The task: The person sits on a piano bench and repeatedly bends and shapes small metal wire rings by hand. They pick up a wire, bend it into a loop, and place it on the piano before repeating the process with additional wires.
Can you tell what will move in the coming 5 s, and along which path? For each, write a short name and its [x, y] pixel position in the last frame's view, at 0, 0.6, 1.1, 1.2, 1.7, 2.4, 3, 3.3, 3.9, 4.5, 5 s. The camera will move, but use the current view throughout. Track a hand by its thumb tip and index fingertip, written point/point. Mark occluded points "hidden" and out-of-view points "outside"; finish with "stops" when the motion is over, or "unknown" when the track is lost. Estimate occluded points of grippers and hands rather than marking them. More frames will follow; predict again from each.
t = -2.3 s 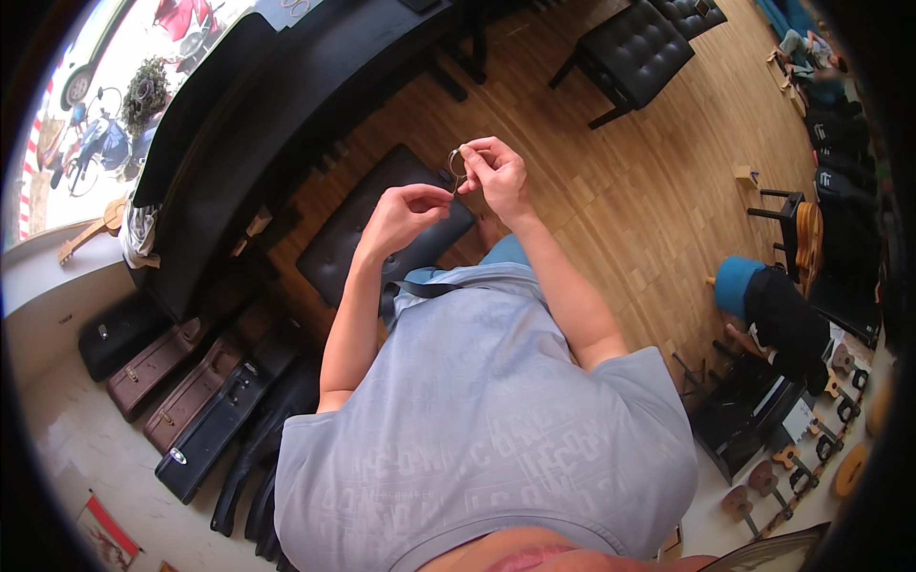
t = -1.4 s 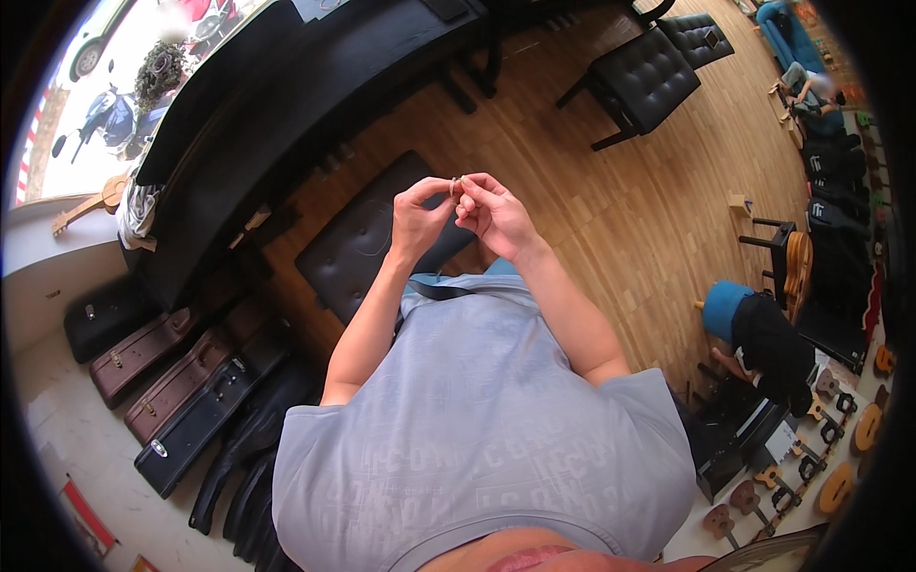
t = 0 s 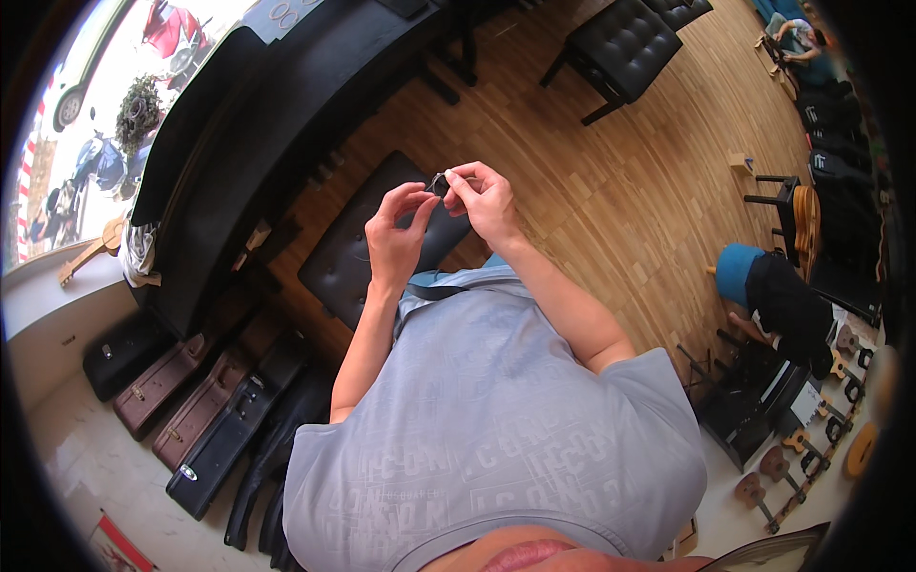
small coiled wire ring: [438, 184] [458, 176] [446, 181] [448, 175] [445, 184] [441, 179] [441, 182] [443, 183] [439, 180] [436, 165] [427, 159]
left hand: [433, 202]/[427, 188] [441, 218]/[449, 208] [425, 201]/[431, 190] [427, 201]/[434, 189] [440, 204]/[444, 191] [437, 191]/[437, 188] [436, 194]/[438, 196] [434, 193]/[434, 190] [445, 196]/[433, 185] [438, 183]/[435, 168] [415, 171]/[427, 163]
right hand: [452, 174]/[449, 176] [467, 158]/[463, 161] [459, 166]/[457, 170] [459, 166]/[456, 169] [459, 170]/[457, 173] [448, 175]/[448, 176] [447, 170]/[450, 171] [446, 172]/[446, 174] [447, 173]/[446, 174] [456, 162]/[446, 162] [459, 153]/[445, 155]

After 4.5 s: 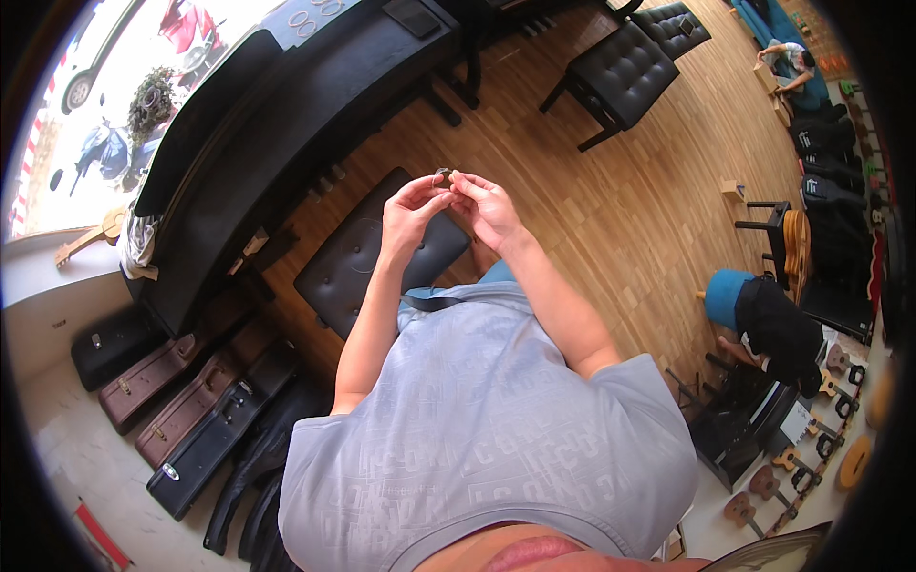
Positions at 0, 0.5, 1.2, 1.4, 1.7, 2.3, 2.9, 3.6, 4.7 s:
small coiled wire ring: [444, 177] [436, 171] [444, 174] [439, 176] [431, 184] [446, 176] [520, 155] [552, 160] [510, 171]
left hand: [445, 195]/[443, 180] [424, 182]/[435, 175] [435, 183]/[442, 178] [429, 182]/[435, 176] [421, 184]/[429, 185] [429, 178]/[435, 176] [512, 172]/[513, 164] [547, 182]/[547, 173] [494, 174]/[497, 174]
right hand: [462, 176]/[453, 175] [466, 167]/[453, 168] [454, 184]/[449, 179] [452, 184]/[448, 178] [445, 190]/[435, 189] [475, 173]/[470, 175] [524, 162]/[518, 156] [546, 159]/[538, 156] [514, 178]/[508, 176]

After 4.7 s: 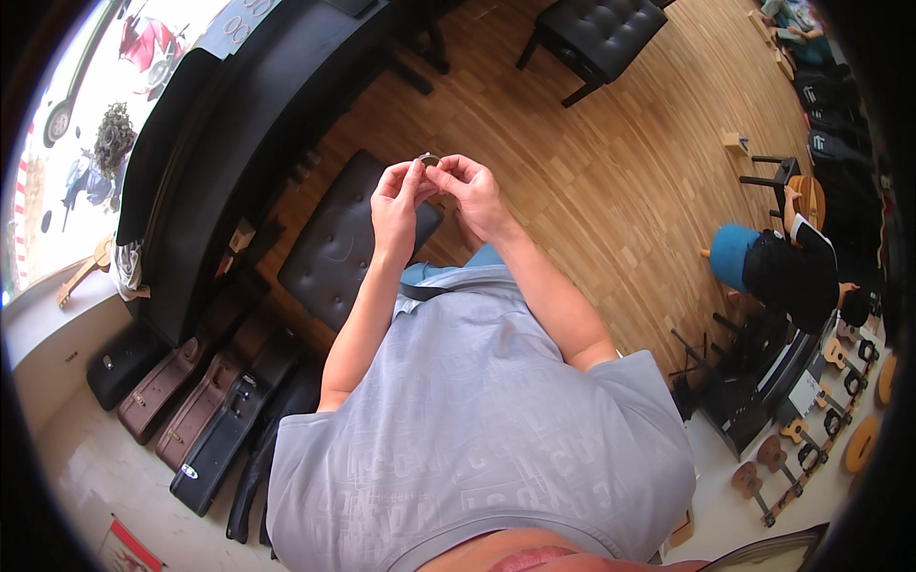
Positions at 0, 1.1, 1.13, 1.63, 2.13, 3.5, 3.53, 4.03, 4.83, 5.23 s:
small coiled wire ring: [428, 162] [412, 175] [407, 170] outside outside outside outside outside outside outside
long thin metal wire: [334, 245] [334, 245] [334, 245] [334, 245] hidden [343, 253] [342, 251] [342, 253] [273, 215] [248, 248]
left hand: [414, 166]/[422, 163] [358, 294]/[384, 303] [359, 304]/[387, 313] [375, 325]/[396, 325] [384, 315]/[399, 318] [345, 223]/[347, 226] [345, 223]/[346, 227] [343, 259]/[342, 264] [263, 269]/[269, 261] [262, 305]/[268, 294]
right hand: [438, 167]/[433, 164] [429, 172]/[430, 167] [426, 169]/[427, 164] outside outside [298, 19]/[302, 14] [288, 7]/[291, 1] outside [280, 215]/[274, 204] [248, 237]/[255, 249]

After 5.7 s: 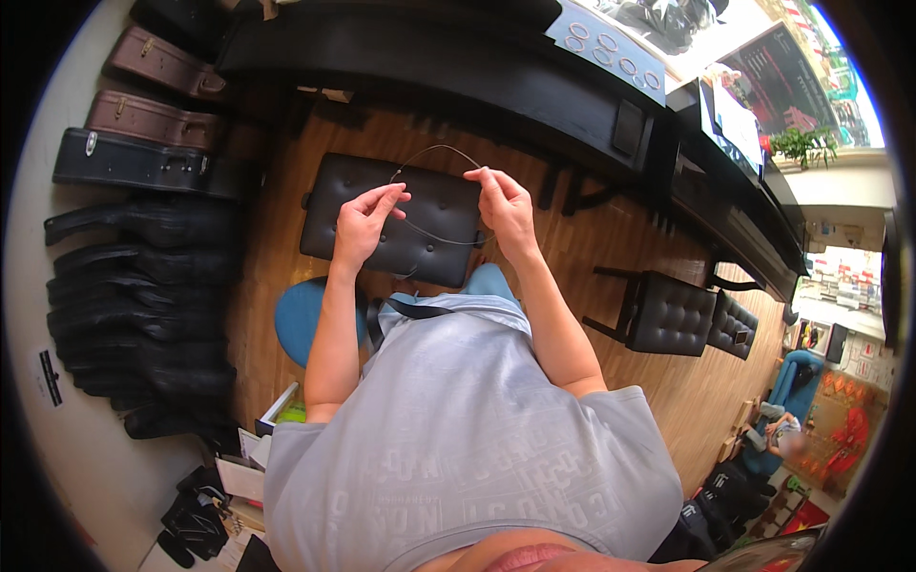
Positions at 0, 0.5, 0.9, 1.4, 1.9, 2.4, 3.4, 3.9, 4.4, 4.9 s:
long thin metal wire: [467, 157] [518, 177] [536, 172] [530, 181] [533, 168] [512, 158] [492, 209] [386, 157] [507, 187] [469, 235]
left hand: [398, 191]/[403, 185] [447, 189]/[448, 186] [463, 204]/[464, 200] [471, 224]/[477, 219] [471, 214]/[474, 211] [472, 211]/[474, 207] [345, 216]/[333, 209] [455, 222]/[444, 228] [457, 211]/[461, 210] [471, 248]/[474, 242]
right hand: [488, 172]/[468, 179] [495, 219]/[489, 212] [521, 198]/[512, 194] [497, 203]/[486, 194] [505, 193]/[497, 189] [497, 191]/[490, 184] [561, 225]/[548, 237] [493, 225]/[490, 245] [553, 192]/[542, 200] [500, 216]/[491, 203]

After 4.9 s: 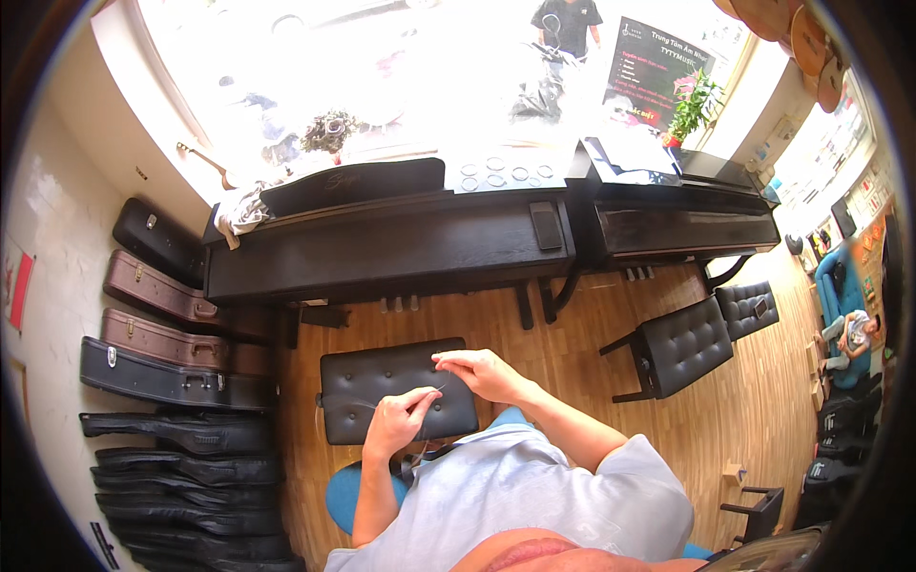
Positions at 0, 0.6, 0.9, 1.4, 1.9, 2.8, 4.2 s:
long thin metal wire: [429, 389] [451, 329] [442, 370] [506, 379] [528, 361] [581, 421] hidden
left hand: [434, 398]/[436, 392] [445, 403]/[448, 403] [451, 398]/[455, 398] [493, 376]/[489, 374] [522, 362]/[524, 363] [531, 450]/[526, 459] [716, 453]/[713, 454]
right hand: [446, 367]/[437, 359] [449, 381]/[441, 381] [465, 389]/[452, 404] [520, 378]/[509, 393] [537, 361]/[527, 373] [542, 467]/[533, 474] [714, 466]/[708, 459]

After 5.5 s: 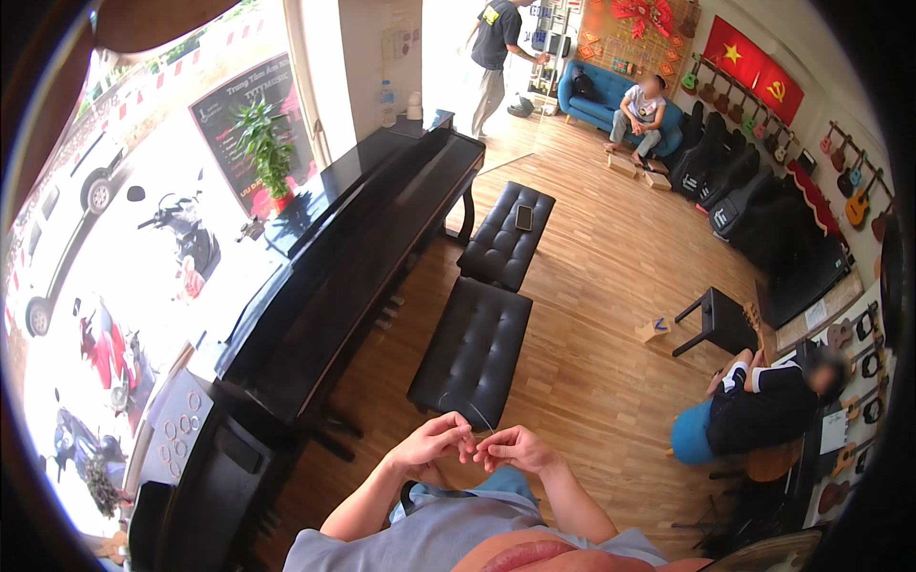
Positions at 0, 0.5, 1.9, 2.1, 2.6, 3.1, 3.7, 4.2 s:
long thin metal wire: [469, 410] [589, 339] [568, 211] [575, 222] [595, 249] [596, 248] [597, 257] [598, 265]
left hand: [464, 424]/[465, 435] [572, 360]/[568, 374] [578, 249]/[573, 261] [577, 238]/[573, 250] [595, 243]/[583, 250] [595, 239]/[588, 251] [601, 249]/[596, 253] [596, 260]/[590, 263]
right hand: [492, 447]/[479, 447] [585, 386]/[573, 386] [597, 266]/[591, 266] [598, 254]/[593, 254] [603, 266]/[604, 267] [608, 263]/[607, 267] [603, 267]/[600, 271] [605, 269]/[600, 276]

